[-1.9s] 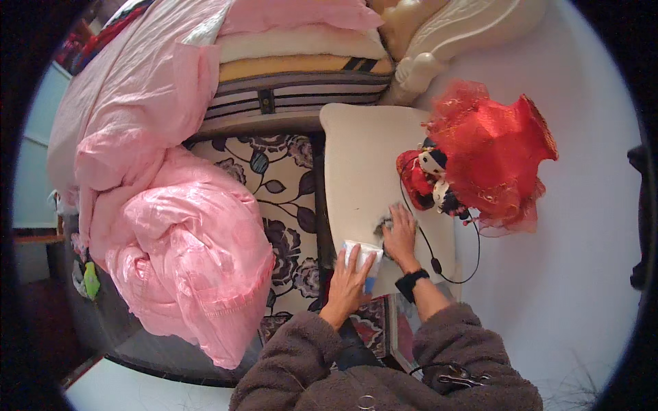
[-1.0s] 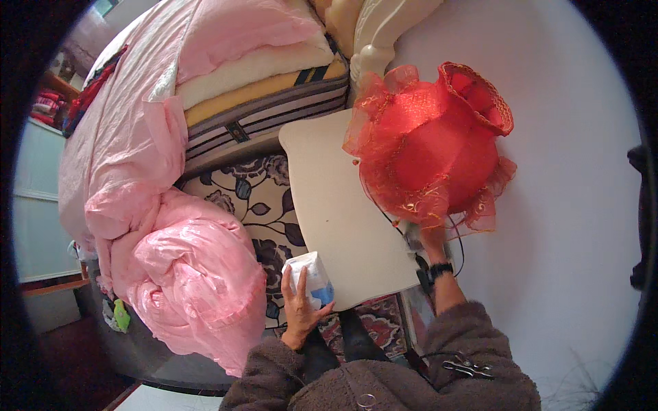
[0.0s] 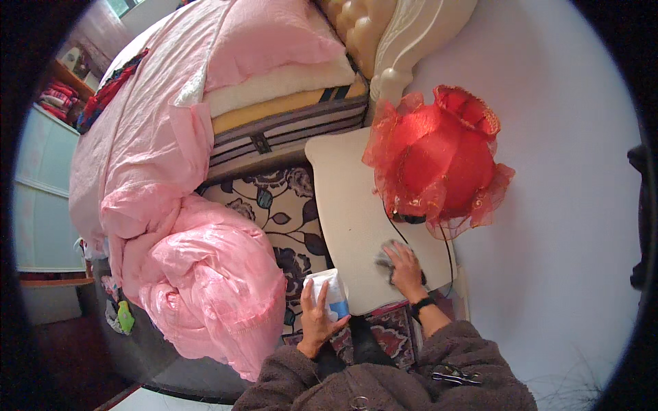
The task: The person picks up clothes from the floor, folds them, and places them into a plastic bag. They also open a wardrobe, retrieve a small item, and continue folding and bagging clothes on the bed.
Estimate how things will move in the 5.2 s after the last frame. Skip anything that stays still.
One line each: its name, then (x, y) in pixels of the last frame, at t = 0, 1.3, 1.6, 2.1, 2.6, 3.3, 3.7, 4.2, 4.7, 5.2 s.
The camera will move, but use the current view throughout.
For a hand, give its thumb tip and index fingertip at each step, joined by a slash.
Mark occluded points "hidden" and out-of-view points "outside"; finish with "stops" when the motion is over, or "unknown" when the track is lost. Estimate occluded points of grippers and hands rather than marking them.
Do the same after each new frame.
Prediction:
grey cleaning cloth: (389, 258) (396, 267) (438, 327) (383, 333) (454, 342) (462, 357) (457, 404) (364, 373) outside outside
white and blue tissue pack: (327, 295) (346, 278) (375, 269) (379, 277) stops
left hand: (346, 317)/(326, 283) (356, 302)/(349, 264) (377, 294)/(382, 253) (328, 321)/(321, 296) (316, 338)/(322, 320) (321, 370)/(329, 355) (315, 381)/(321, 366) (296, 405)/(294, 396) outside outside
right hand: (398, 265)/(387, 248) (399, 275)/(395, 256) (441, 325)/(443, 309) (390, 326)/(385, 314) (455, 349)/(463, 339) (456, 363)/(463, 355) (453, 406)/(459, 404) (384, 370)/(369, 361) outside outside

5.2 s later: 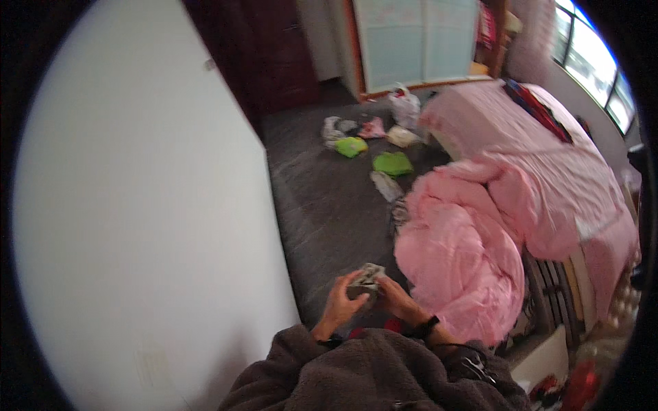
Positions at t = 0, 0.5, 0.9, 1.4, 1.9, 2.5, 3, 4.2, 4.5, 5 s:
grey cleaning cloth: (365, 283) (369, 262) (341, 212) (321, 169) (332, 123) (348, 86) (361, 71) (393, 53) (389, 44) (414, 47)
left hand: (365, 295)/(359, 272) (366, 275)/(354, 256) (341, 226)/(335, 223) (323, 178)/(319, 175) (329, 126)/(325, 130) (339, 86)/(340, 83) (348, 71)/(347, 74) (390, 51)/(390, 55) (391, 45)/(391, 48) (412, 48)/(413, 50)
right hand: (379, 280)/(369, 277) (379, 254)/(372, 249) (347, 204)/(343, 201) (330, 160)/(325, 165) (334, 121)/(332, 124) (358, 82)/(352, 86) (373, 62)/(367, 64) (397, 51)/(397, 54) (394, 42)/(394, 45) (417, 43)/(419, 44)

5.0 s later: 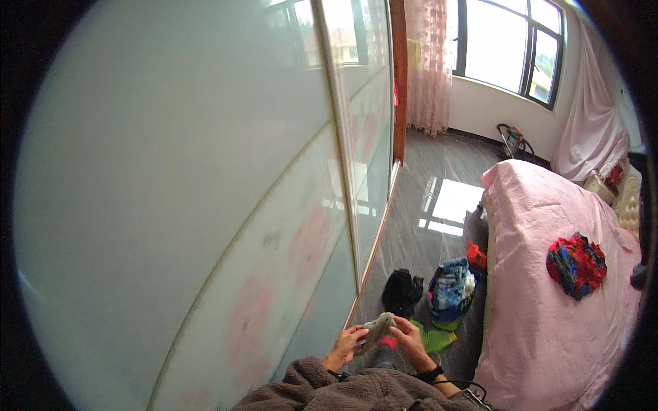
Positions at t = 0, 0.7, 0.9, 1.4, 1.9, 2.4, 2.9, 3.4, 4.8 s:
grey cleaning cloth: (376, 331) (440, 241) (442, 225) (454, 166) (454, 155) (438, 150) (426, 139) (412, 153) (388, 180)
left hand: (365, 329)/(369, 327) (437, 228)/(433, 226) (445, 209)/(442, 208) (447, 166)/(446, 171) (449, 161)/(449, 171) (420, 156)/(415, 158) (412, 169)/(409, 170) (425, 178)/(424, 179) (404, 190)/(403, 191)
right hand: (391, 328)/(389, 317) (454, 238)/(457, 232) (451, 230)/(455, 231) (459, 159)/(457, 164) (462, 142)/(461, 144) (443, 136)/(443, 141) (427, 137)/(427, 140) (411, 145)/(410, 150) (388, 184)/(386, 183)

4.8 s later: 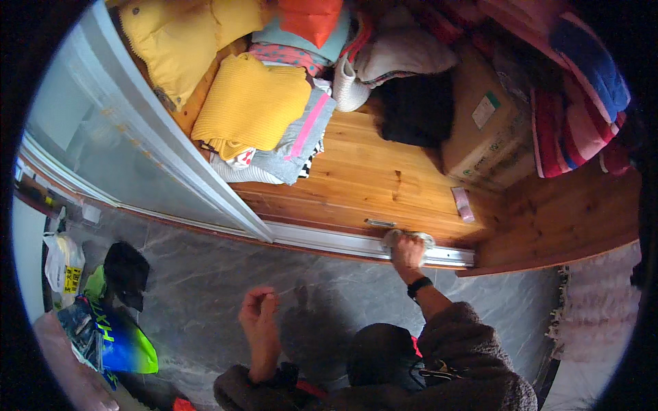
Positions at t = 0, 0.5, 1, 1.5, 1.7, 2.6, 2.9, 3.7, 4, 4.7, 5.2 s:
grey cleaning cloth: (407, 242) (332, 256) (298, 226) (380, 234) (445, 252) (322, 230) (315, 229) (456, 263) (454, 258) (454, 264) (455, 257)
left hand: (271, 295)/(271, 291) (283, 283)/(282, 278) (281, 288)/(282, 285) (266, 283)/(267, 280) (265, 283)/(265, 279) (215, 363)/(215, 361) (220, 378)/(219, 377) (220, 332)/(219, 330) (229, 323)/(230, 322) (221, 373)/(220, 370) (397, 331)/(399, 317)
right hand: (393, 243)/(397, 240) (369, 235)/(361, 241) (268, 218)/(265, 214) (361, 242)/(356, 228) (424, 250)/(429, 239) (287, 236)/(282, 214) (280, 236)/(278, 216) (443, 269)/(454, 248) (438, 273)/(446, 248) (443, 257)/(452, 252) (436, 269)/(441, 241)

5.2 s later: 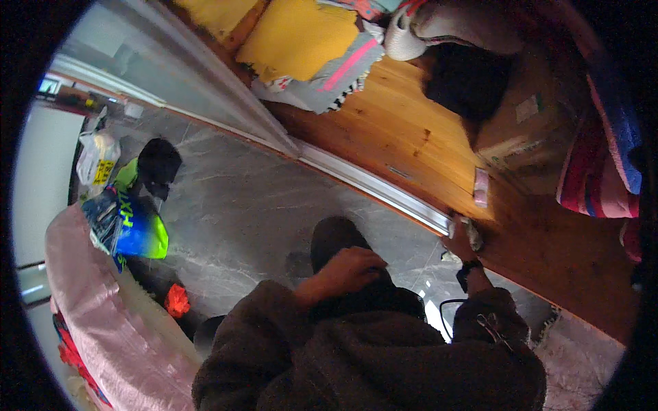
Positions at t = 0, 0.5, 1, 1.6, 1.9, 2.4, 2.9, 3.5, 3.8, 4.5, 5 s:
grey cleaning cloth: (464, 235) (462, 234) (463, 234) (454, 243) (454, 241) (408, 208) (392, 213) (433, 220) (346, 177) (378, 199) (378, 202)
frosted glass sliding wardrobe door: (164, 72) (164, 72) (164, 72) (164, 72) (164, 72) (164, 72) (164, 72) (164, 72) (164, 72) (102, 48) (96, 49)
left hand: (374, 276)/(382, 264) (416, 301)/(408, 299) (411, 304)/(413, 281) (403, 312)/(416, 300) (399, 315)/(415, 303) (405, 307)/(417, 293) (291, 249)/(288, 233) (260, 218)/(255, 200) (240, 200)/(233, 187) (260, 118)/(198, 96) (240, 93)/(180, 76)
right hand: (442, 238)/(458, 214) (436, 241)/(449, 212) (436, 242)/(449, 213) (431, 259)/(442, 231) (429, 257)/(441, 229) (380, 225)/(377, 195) (404, 235)/(408, 209) (398, 235)/(398, 202) (324, 179)/(320, 149) (390, 221)/(382, 186) (389, 223)/(384, 188)

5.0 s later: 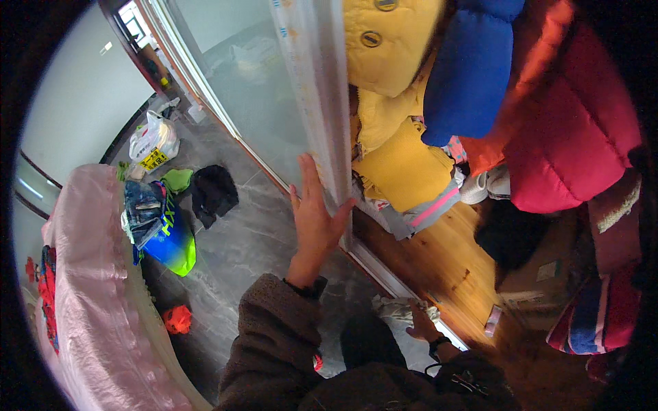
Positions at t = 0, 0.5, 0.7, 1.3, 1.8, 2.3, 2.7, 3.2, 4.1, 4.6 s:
grey cleaning cloth: (403, 310) (404, 308) (398, 299) (358, 261) (416, 320) (363, 263) (301, 210) (309, 230) (425, 343) (398, 301)
frosted glass sliding wardrobe door: (257, 87) (242, 80) (246, 107) stops
left hand: (350, 202)/(307, 159) (333, 195)/(288, 147) (310, 218)/(268, 176) (280, 265)/(263, 242) (289, 266)/(280, 247) (278, 272)/(271, 256) (268, 273)/(260, 256) (278, 267)/(271, 250) (286, 280)/(283, 266) (294, 279)/(290, 264)
right hand: (406, 330)/(412, 300) (403, 330)/(405, 300) (386, 313)/(388, 283) (350, 269)/(351, 245) (422, 341)/(420, 313) (354, 278)/(339, 261) (300, 228)/(295, 205) (316, 253)/(317, 227) (437, 376)/(446, 355) (384, 298)/(394, 272)

